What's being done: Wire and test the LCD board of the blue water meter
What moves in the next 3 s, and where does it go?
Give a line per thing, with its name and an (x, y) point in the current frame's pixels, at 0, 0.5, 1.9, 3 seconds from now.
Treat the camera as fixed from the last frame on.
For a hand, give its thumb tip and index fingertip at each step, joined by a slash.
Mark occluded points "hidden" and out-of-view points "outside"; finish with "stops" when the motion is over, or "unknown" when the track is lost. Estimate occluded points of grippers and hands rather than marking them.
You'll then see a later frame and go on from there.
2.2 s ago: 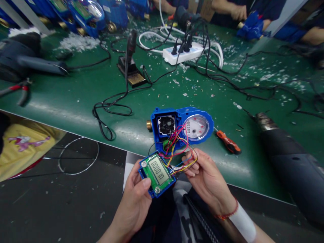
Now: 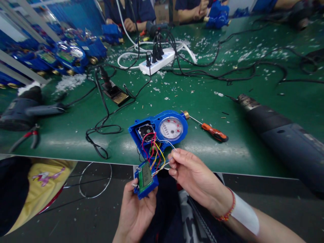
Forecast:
left hand: (142, 181)/(146, 173) (142, 181)/(146, 173) (143, 186)/(140, 172) (147, 185)/(139, 174)
right hand: (172, 154)/(173, 159) (172, 152)/(171, 160) (162, 161)/(167, 166) (168, 163)/(166, 163)

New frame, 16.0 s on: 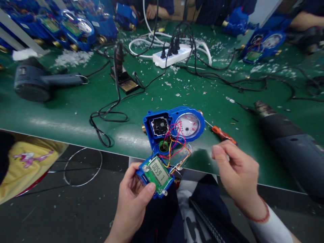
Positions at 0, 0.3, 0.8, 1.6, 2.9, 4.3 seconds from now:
green LCD board in blue frame: (156, 175) (156, 174) (159, 174) (163, 175) (190, 167) (193, 171)
bundle of coloured meter wires: (176, 148) (176, 149) (176, 148) (179, 149) (185, 147) (191, 151)
left hand: (154, 181)/(146, 169) (153, 181)/(146, 170) (157, 180)/(150, 170) (158, 179)/(154, 166) (165, 162)/(166, 167) (190, 135)/(196, 146)
right hand: (213, 147)/(212, 158) (184, 164)/(182, 162) (204, 162)/(201, 168) (187, 156)/(187, 163) (201, 147)/(201, 154) (201, 152)/(199, 160)

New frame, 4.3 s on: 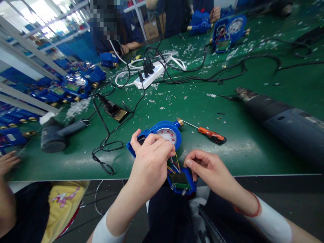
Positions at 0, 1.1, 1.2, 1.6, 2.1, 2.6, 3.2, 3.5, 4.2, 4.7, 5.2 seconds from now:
green LCD board in blue frame: (180, 182) (171, 195) (169, 196) (163, 195) (161, 196) (158, 196) (159, 197) (164, 196) (172, 187) (181, 182) (181, 182)
bundle of coloured meter wires: (173, 163) (164, 165) (163, 165) (162, 161) (164, 161) (161, 161) (164, 162) (167, 162) (161, 163) (160, 154) (163, 155)
left hand: (165, 150)/(173, 158) (156, 191)/(166, 179) (160, 197)/(168, 180) (164, 202)/(164, 183) (157, 203)/(157, 186) (155, 201)/(158, 184) (154, 200)/(161, 182) (158, 200)/(162, 189) (170, 195)/(166, 183) (170, 167)/(179, 164) (168, 164)/(173, 169)
right hand: (184, 160)/(187, 168) (172, 169)/(177, 177) (171, 169)/(176, 175) (169, 165)/(174, 167) (177, 165)/(182, 170) (181, 172)/(182, 175) (175, 166)/(179, 171) (184, 164)/(182, 173) (175, 166)/(177, 170) (175, 164)/(179, 170) (178, 160)/(178, 167)

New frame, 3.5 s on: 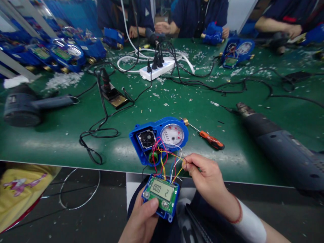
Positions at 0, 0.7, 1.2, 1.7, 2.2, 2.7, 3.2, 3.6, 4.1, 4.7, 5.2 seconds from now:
green LCD board in blue frame: (161, 194) (169, 186) (192, 181) (192, 181) (192, 181) hidden hidden hidden hidden hidden hidden
bundle of coloured meter wires: (169, 159) (165, 159) (169, 149) (171, 151) (169, 151) (183, 146) (185, 147) (183, 150) stops
left hand: (155, 197)/(158, 186) (167, 193)/(161, 181) (178, 164)/(189, 162) (176, 161)/(180, 167) (175, 160)/(178, 168) (178, 142)/(182, 147) (179, 145)/(182, 150) (175, 146)/(180, 151) (179, 145)/(181, 152) (176, 142)/(179, 149) (178, 143)/(181, 150)
right hand: (187, 164)/(184, 172) (180, 164)/(181, 169) (183, 162)/(187, 169) (185, 158)/(186, 166) (187, 161)/(182, 165) (189, 139)/(187, 144) (193, 144)/(190, 147) (189, 146)/(187, 144) (188, 145)/(189, 150) (187, 147)/(185, 151) (188, 146)/(186, 151)

